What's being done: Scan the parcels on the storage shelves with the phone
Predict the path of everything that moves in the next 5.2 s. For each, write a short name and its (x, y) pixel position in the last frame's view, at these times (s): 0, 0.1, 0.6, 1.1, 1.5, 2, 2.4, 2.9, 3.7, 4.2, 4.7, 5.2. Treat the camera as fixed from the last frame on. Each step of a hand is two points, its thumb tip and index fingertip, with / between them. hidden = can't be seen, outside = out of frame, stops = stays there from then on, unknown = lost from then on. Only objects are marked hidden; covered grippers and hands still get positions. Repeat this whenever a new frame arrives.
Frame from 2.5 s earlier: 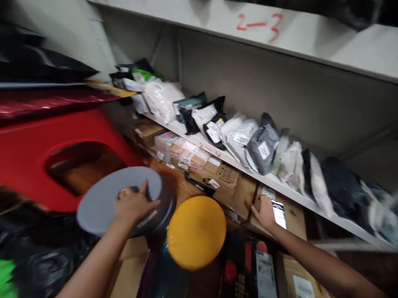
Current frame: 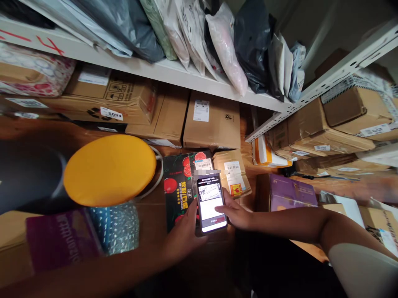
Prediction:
black smartphone: (211, 203) (211, 203) (212, 204) (211, 203) (210, 207) (208, 210) (206, 206) (207, 206) (208, 205) (207, 206) (204, 207) (201, 205)
left hand: (208, 233)/(204, 198) (208, 236)/(203, 199) (208, 235)/(204, 199) (208, 235)/(204, 197) (213, 242)/(207, 202) unknown
right hand: (214, 209)/(211, 190) (213, 208)/(210, 190) (212, 213)/(211, 192) (211, 229)/(210, 192) (208, 231)/(211, 192) (205, 230)/(210, 191) (206, 235)/(206, 192) (210, 229)/(208, 192) (210, 212)/(208, 192) (208, 224)/(207, 192) (201, 221)/(202, 192) (198, 235)/(203, 190)

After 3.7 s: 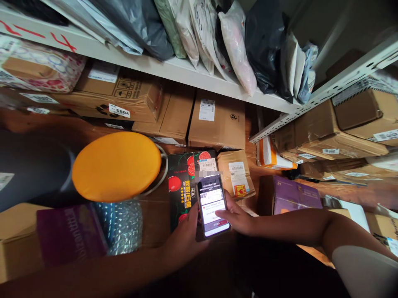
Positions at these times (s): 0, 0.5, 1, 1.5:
right hand: (215, 212)/(212, 192) (213, 224)/(212, 192) (206, 221)/(207, 192) (202, 234)/(207, 190)

